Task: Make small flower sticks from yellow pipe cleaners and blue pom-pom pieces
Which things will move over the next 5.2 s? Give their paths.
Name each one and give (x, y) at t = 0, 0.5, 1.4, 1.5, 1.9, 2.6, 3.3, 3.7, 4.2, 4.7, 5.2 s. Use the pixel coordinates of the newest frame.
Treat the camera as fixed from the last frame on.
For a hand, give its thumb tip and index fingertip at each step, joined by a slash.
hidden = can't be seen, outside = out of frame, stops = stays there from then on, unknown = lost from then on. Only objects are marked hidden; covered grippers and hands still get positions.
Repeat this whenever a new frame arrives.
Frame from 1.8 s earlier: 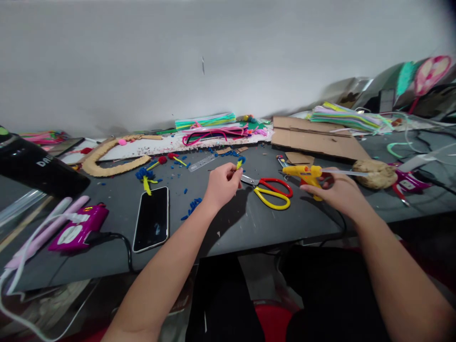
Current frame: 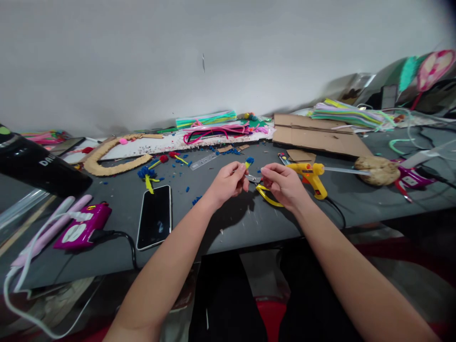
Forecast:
yellow pipe cleaner stick with blue tip: (248, 164) (250, 169) (253, 172) (253, 172) (254, 173) (254, 171) (257, 176) (257, 182) stops
left hand: (249, 164)/(247, 175) (250, 167)/(248, 182) (253, 170)/(250, 186) (253, 170)/(250, 185) (254, 170)/(250, 186) (254, 169)/(251, 184) (257, 174)/(251, 188) (260, 180)/(250, 192) stops
right hand: (262, 171)/(264, 171) (264, 171)/(265, 171) (260, 171)/(262, 171) (260, 171)/(262, 171) (260, 169)/(262, 172) (270, 165)/(272, 169) (268, 186)/(264, 167) (266, 187)/(260, 181) (266, 188)/(263, 182) (264, 180)/(260, 180) (264, 182)/(259, 177)

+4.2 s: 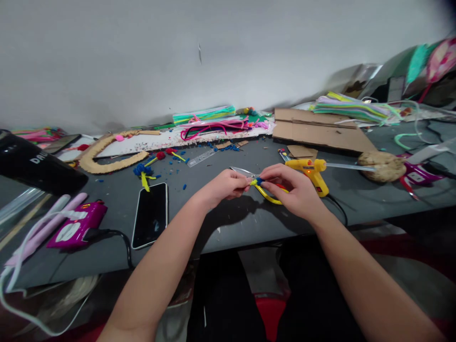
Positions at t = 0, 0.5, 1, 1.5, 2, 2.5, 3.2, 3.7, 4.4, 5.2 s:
right hand: (264, 186)/(261, 180) (263, 177)/(258, 178) (262, 179)/(257, 175) (261, 180)/(258, 178) (263, 178)/(259, 176) (262, 187)/(258, 170) (261, 183)/(261, 180) (266, 183)/(261, 174) (266, 183)/(260, 179) (264, 184)/(258, 179)

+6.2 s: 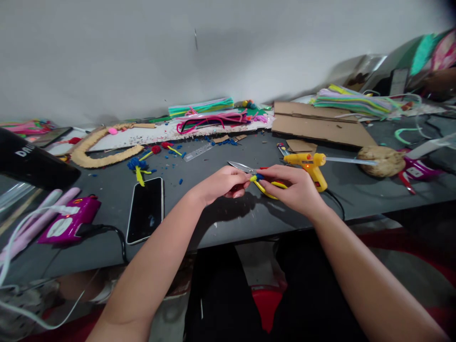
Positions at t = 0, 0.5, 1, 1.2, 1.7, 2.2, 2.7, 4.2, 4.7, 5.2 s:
yellow pipe cleaner stick with blue tip: (254, 178) (254, 178) (254, 178) (255, 177) (255, 179) (256, 177) (255, 175) (245, 164) (254, 167) (253, 169)
left hand: (255, 177)/(246, 188) (254, 177)/(246, 188) (255, 177)/(245, 189) (255, 176)/(245, 188) (257, 176)/(247, 189) (258, 181)/(253, 188) (256, 178)/(250, 188) (242, 168)/(242, 172) (249, 172)/(251, 172) (249, 174)/(252, 174)
right hand: (262, 183)/(254, 175) (263, 182)/(255, 176) (263, 181)/(255, 175) (265, 181)/(256, 173) (260, 179)/(256, 178) (260, 176)/(257, 175) (263, 179)/(258, 172) (270, 169)/(274, 184) (265, 174)/(259, 154) (260, 175)/(257, 163)

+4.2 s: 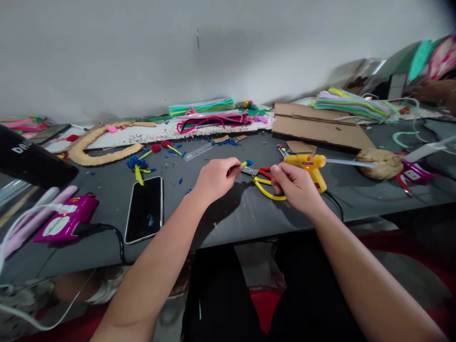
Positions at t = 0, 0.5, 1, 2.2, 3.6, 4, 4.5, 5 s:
yellow pipe cleaner stick with blue tip: (245, 164) (254, 167) (253, 169) (256, 172) (256, 174) (253, 174) (251, 166) (254, 167)
left hand: (243, 168)/(242, 173) (249, 172)/(252, 172) (250, 175)/(253, 174) (255, 177)/(253, 180) (255, 179)/(250, 184) (251, 177)/(247, 183) (247, 170)/(247, 173) (248, 173)/(251, 173)
right hand: (271, 169)/(274, 184) (266, 174)/(260, 155) (261, 175)/(257, 164) (262, 180)/(260, 164) (275, 170)/(278, 149) (277, 162)/(280, 167) (273, 167)/(275, 171) (266, 172)/(259, 164)

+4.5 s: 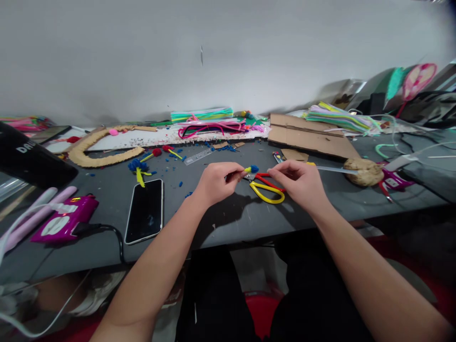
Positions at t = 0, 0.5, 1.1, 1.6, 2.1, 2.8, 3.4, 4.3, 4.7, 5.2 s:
left hand: (245, 174)/(245, 177) (246, 177)/(249, 177) (248, 178)/(251, 179) (249, 180)/(251, 179) (250, 183)/(253, 178) (247, 180)/(250, 180) (245, 181)/(250, 180) (247, 180)/(250, 178) (246, 179)/(249, 178) (245, 175)/(246, 175)
right hand: (269, 172)/(271, 176) (263, 176)/(257, 169) (265, 169)/(258, 171) (261, 173)/(257, 174) (257, 177)/(255, 177) (255, 177)/(254, 179) (266, 165)/(266, 175) (266, 165)/(275, 182) (268, 163)/(265, 175) (265, 166)/(270, 182)

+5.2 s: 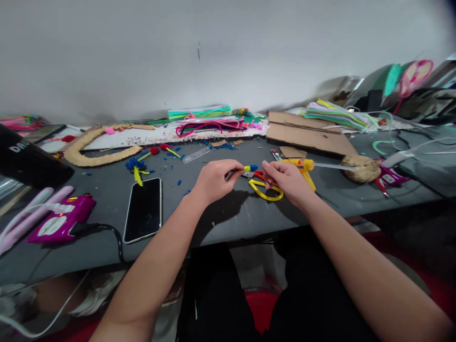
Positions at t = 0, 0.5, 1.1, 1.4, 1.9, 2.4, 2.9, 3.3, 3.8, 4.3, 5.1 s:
right hand: (264, 164)/(269, 179) (262, 166)/(260, 167) (263, 163)/(266, 180) (264, 162)/(262, 175) (252, 178)/(251, 161) (249, 187)/(252, 154) (253, 173)/(252, 171) (256, 172)/(250, 164) (269, 158)/(274, 177) (257, 170)/(252, 168) (267, 158)/(269, 174)

